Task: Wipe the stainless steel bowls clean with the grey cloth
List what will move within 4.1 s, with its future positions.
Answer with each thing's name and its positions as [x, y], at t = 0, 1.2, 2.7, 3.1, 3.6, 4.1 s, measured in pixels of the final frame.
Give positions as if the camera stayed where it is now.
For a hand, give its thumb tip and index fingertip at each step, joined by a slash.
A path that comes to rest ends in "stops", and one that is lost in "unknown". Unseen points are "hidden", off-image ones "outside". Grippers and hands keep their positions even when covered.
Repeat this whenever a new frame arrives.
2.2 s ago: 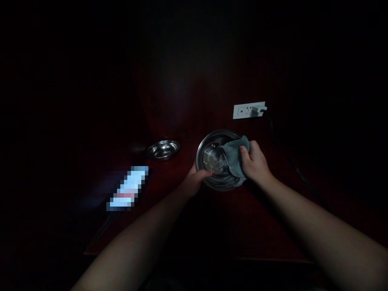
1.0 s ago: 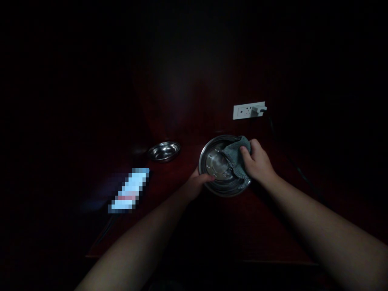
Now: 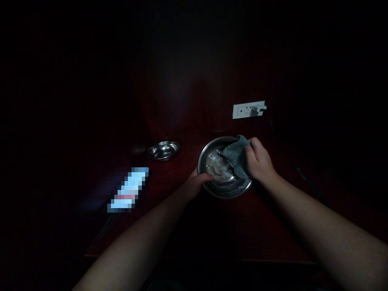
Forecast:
left hand: [214, 177]/[216, 167] [215, 178]/[217, 166] [215, 178]/[216, 166] [215, 178]/[217, 166] [215, 179]/[216, 166] [214, 174]/[212, 158]
right hand: [246, 147]/[246, 150] [242, 148]/[244, 151] [242, 148]/[245, 151] [242, 148]/[245, 151] [242, 148]/[245, 151] [235, 149]/[241, 152]

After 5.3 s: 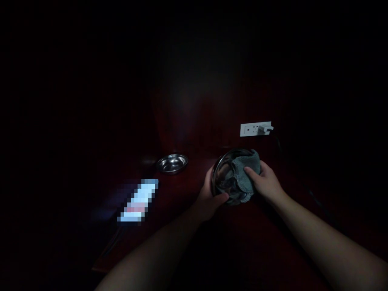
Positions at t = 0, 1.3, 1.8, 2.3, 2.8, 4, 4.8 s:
stainless steel bowl: [233, 174] [238, 181] [238, 182] [239, 185] [235, 178] [230, 177] [231, 177]
grey cloth: [244, 175] [252, 173] [254, 170] [251, 166] [258, 163] [251, 164] [246, 165]
left hand: [232, 197]/[223, 165] [232, 200]/[225, 168] [231, 203]/[225, 171] [231, 206]/[228, 175] [223, 187]/[216, 167] [217, 187]/[217, 169] [219, 187]/[219, 172]
right hand: [244, 167]/[247, 165] [254, 171]/[257, 168] [258, 171]/[262, 168] [259, 170]/[260, 165] [256, 170]/[259, 163] [249, 168]/[250, 165] [251, 167]/[252, 165]

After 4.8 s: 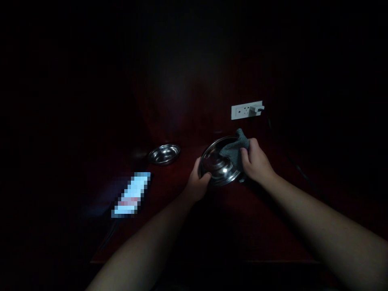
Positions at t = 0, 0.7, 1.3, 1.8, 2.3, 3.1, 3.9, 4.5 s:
left hand: [210, 172]/[210, 158] [219, 180]/[216, 162] [219, 181]/[219, 166] [219, 184]/[222, 169] [222, 179]/[219, 165] [218, 180]/[219, 167] [223, 181]/[221, 163] [223, 183]/[222, 170]
right hand: [241, 149]/[242, 147] [245, 145]/[247, 147] [246, 144]/[250, 146] [247, 143]/[251, 141] [247, 142]/[252, 145] [246, 144]/[249, 143] [248, 142]/[252, 143] [248, 142]/[253, 145]

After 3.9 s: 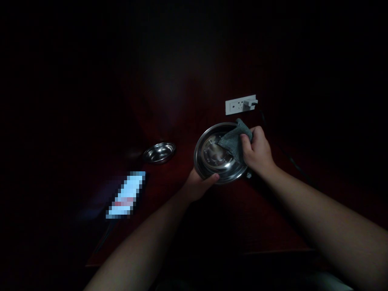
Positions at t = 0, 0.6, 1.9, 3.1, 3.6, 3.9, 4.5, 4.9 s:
left hand: [220, 176]/[217, 158] [220, 177]/[219, 165] [214, 175]/[217, 167] [218, 175]/[219, 162] [214, 175]/[218, 166] [220, 178]/[221, 162] [215, 179]/[220, 165] [216, 174]/[209, 151]

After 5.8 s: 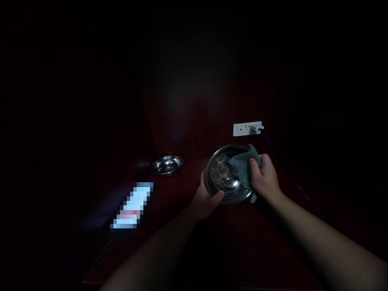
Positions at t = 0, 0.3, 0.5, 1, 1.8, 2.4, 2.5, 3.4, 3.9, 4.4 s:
left hand: [224, 193]/[214, 169] [220, 193]/[221, 175] [219, 195]/[218, 172] [223, 193]/[213, 168] [218, 191]/[218, 177] [217, 187]/[217, 177] [216, 187]/[216, 176] [217, 192]/[219, 182] [221, 191]/[222, 180] [221, 194]/[221, 179]

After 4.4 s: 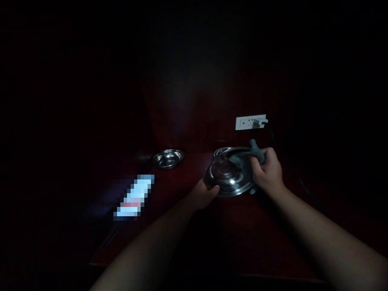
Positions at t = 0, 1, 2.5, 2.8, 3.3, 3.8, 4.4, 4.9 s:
stainless steel bowl: [230, 172] [231, 175] [220, 170] [224, 165] [226, 164] [226, 167] [225, 171] [224, 162]
grey cloth: [250, 157] [249, 157] [234, 167] [245, 163] [240, 169] [244, 161] [235, 169] [244, 162]
left hand: [221, 187]/[221, 172] [217, 187]/[218, 171] [212, 175]/[206, 157] [210, 172]/[202, 156] [205, 174]/[210, 157] [210, 171]/[216, 160] [213, 175]/[217, 163] [200, 168]/[206, 169]
right hand: [250, 157]/[257, 159] [249, 161]/[257, 160] [237, 171]/[240, 175] [249, 157]/[258, 161] [245, 163]/[248, 164] [244, 166]/[250, 170] [237, 174]/[239, 180] [244, 168]/[247, 175]

